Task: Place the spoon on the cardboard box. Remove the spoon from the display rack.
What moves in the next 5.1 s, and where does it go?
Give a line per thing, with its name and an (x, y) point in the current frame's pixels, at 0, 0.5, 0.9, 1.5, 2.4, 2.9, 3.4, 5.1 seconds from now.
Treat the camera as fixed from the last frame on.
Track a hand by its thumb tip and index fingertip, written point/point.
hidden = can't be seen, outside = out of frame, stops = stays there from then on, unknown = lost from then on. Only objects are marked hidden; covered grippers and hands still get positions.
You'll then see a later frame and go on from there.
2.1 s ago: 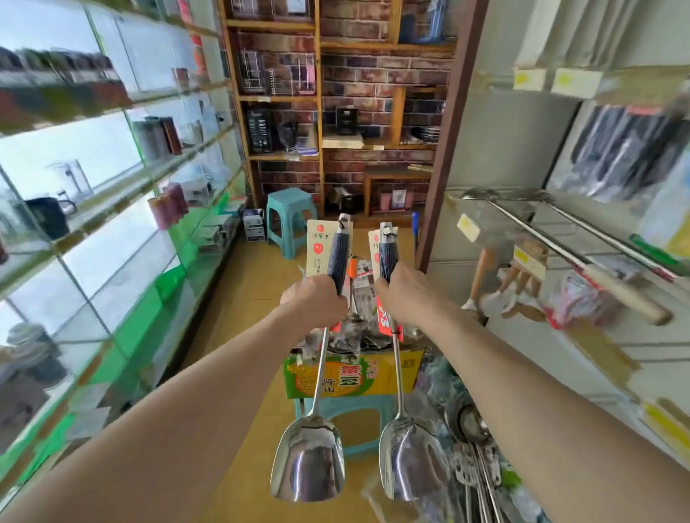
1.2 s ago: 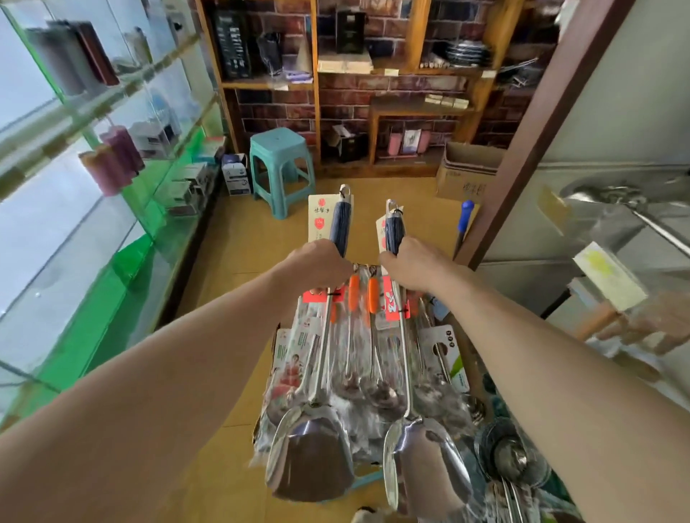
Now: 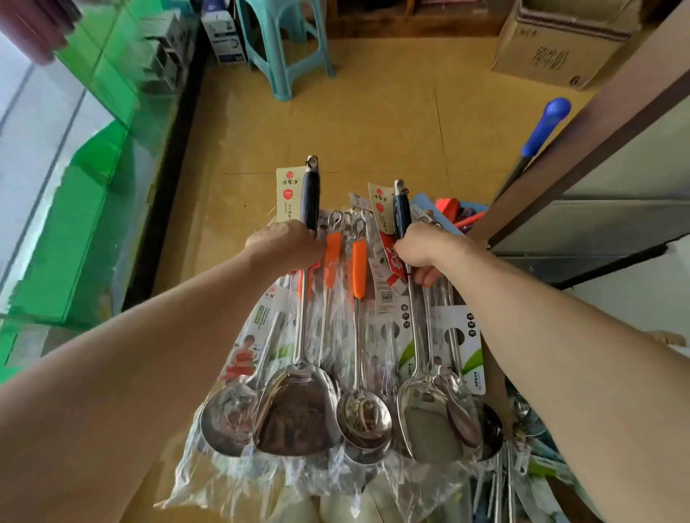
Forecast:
steel spatula with dark handle and card label: (414, 317) (423, 308) (424, 310) (418, 272) stops
left hand: (324, 229)/(300, 258) (312, 275)/(304, 274) (346, 314)/(353, 310) outside unknown
right hand: (404, 249)/(410, 250) (415, 303)/(419, 294) (419, 368)/(417, 361) outside unknown

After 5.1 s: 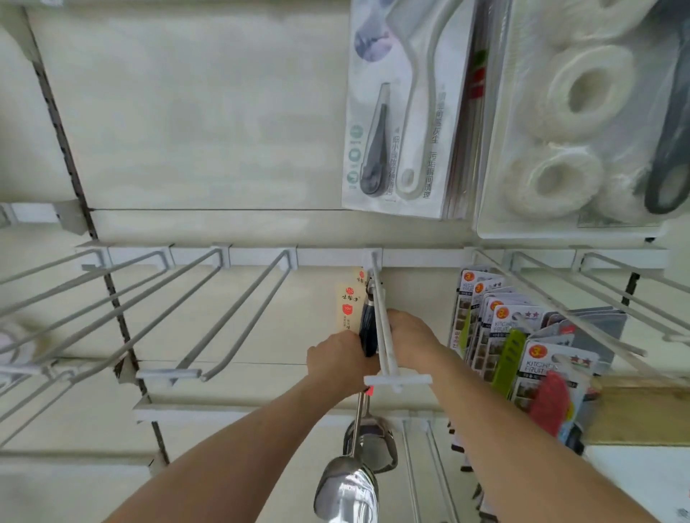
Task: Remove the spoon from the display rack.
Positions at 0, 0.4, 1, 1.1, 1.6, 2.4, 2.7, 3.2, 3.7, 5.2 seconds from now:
steel spatula with dark handle and card label: hidden (352, 427) (342, 509) outside outside hidden hidden hidden hidden outside
steel spatula with dark handle and card label: (370, 372) (366, 377) (377, 444) (380, 454) outside outside outside outside outside outside
right hand: (379, 340)/(376, 334) (377, 326)/(376, 336) (380, 379)/(379, 382) (383, 396)/(382, 396) (336, 490)/outside outside outside outside unknown

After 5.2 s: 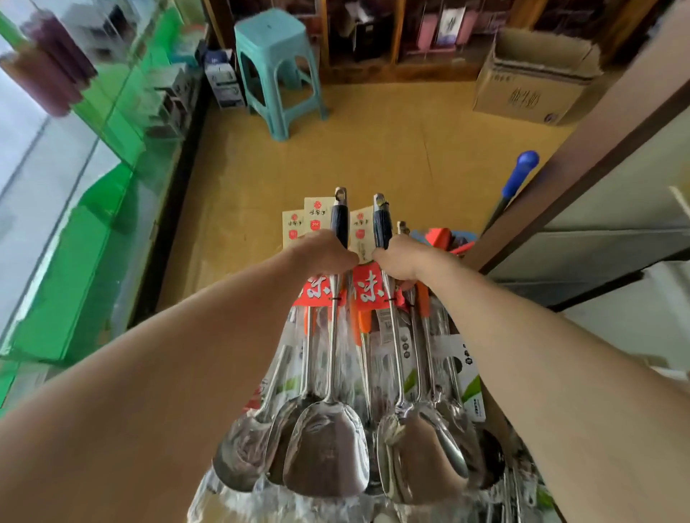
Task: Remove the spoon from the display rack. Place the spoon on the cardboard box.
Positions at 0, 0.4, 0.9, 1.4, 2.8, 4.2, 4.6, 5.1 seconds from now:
steel spatula with dark handle and card label: (333, 340) (333, 343) (329, 340) (329, 340) (319, 336) hidden hidden hidden
steel spatula with dark handle and card label: (396, 340) (402, 340) (406, 338) (400, 335) (397, 325) (397, 325) (397, 325) hidden
left hand: (351, 256)/(332, 259) (346, 265)/(329, 265) (310, 223)/(294, 242) (259, 292)/(249, 295) (330, 282)/(306, 298) unknown
right hand: (376, 248)/(389, 263) (379, 254)/(391, 263) (374, 268)/(391, 275) (354, 233)/(363, 228) (316, 325)/(317, 328) unknown

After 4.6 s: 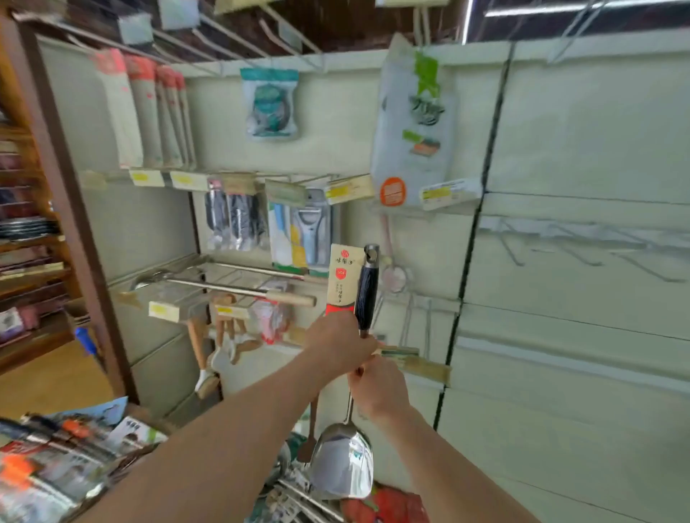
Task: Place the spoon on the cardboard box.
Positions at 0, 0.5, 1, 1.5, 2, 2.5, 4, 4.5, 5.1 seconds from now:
steel spatula with dark handle and card label: (356, 372) (459, 392) (497, 380) (492, 377) (490, 362) (500, 352) (494, 329) (484, 318) (488, 318)
left hand: (370, 333)/(352, 339) (483, 361)/(468, 362) (518, 343)/(506, 343) (512, 338)/(501, 339) (512, 332)/(496, 337) (507, 311)/(492, 308) (507, 307)/(489, 324) (493, 270)/(492, 276) (493, 272)/(487, 273)
right hand: (355, 365)/(354, 378) (465, 389)/(458, 396) (503, 373)/(503, 379) (496, 370)/(501, 379) (523, 281)/(519, 271) (519, 276)/(522, 275) (503, 259)/(510, 273) (500, 255)/(503, 264) (508, 273)/(511, 275)

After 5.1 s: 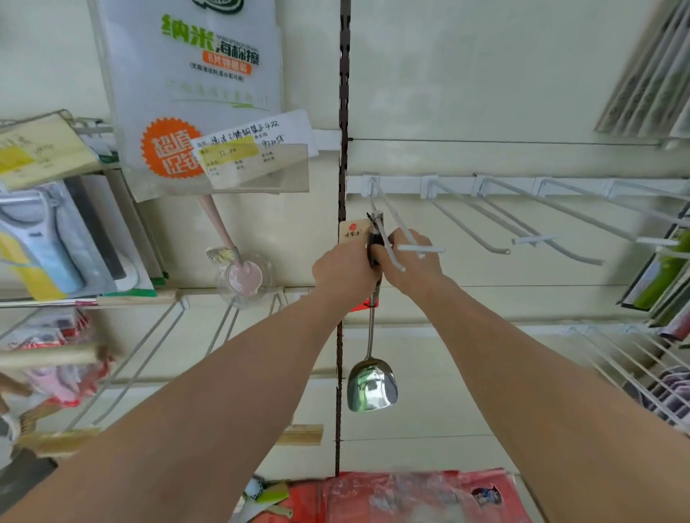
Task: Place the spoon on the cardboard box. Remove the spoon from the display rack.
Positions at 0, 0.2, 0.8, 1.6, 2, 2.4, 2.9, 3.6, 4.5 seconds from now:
steel spatula with dark handle and card label: (372, 313) (371, 316) (373, 259) stops
left hand: (370, 259)/(362, 259) (360, 275)/(351, 280) (245, 374)/(226, 339) outside outside unknown
right hand: (387, 257)/(391, 263) (385, 267)/(396, 280) (287, 375)/(296, 372) outside outside outside outside outside outside

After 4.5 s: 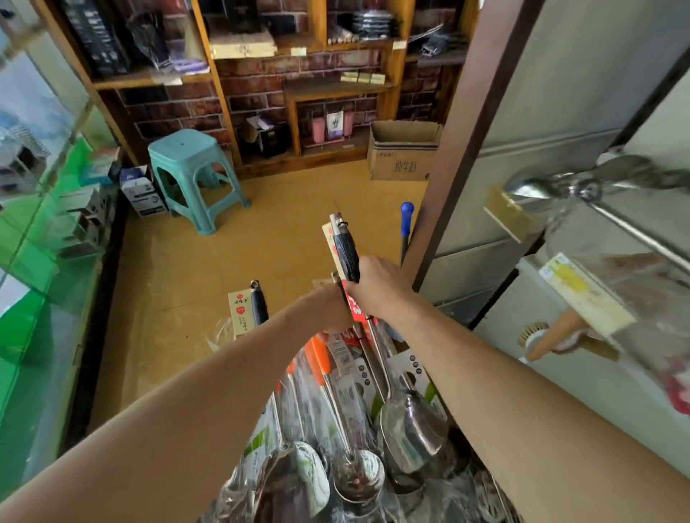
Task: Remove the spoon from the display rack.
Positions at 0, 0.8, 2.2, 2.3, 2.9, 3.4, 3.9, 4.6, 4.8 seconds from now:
steel spatula with dark handle and card label: (376, 343) (584, 470) hidden hidden hidden hidden hidden hidden hidden
left hand: (341, 312)/(334, 320) (657, 459)/(571, 433) unknown
right hand: (351, 277)/(355, 271) outside unknown

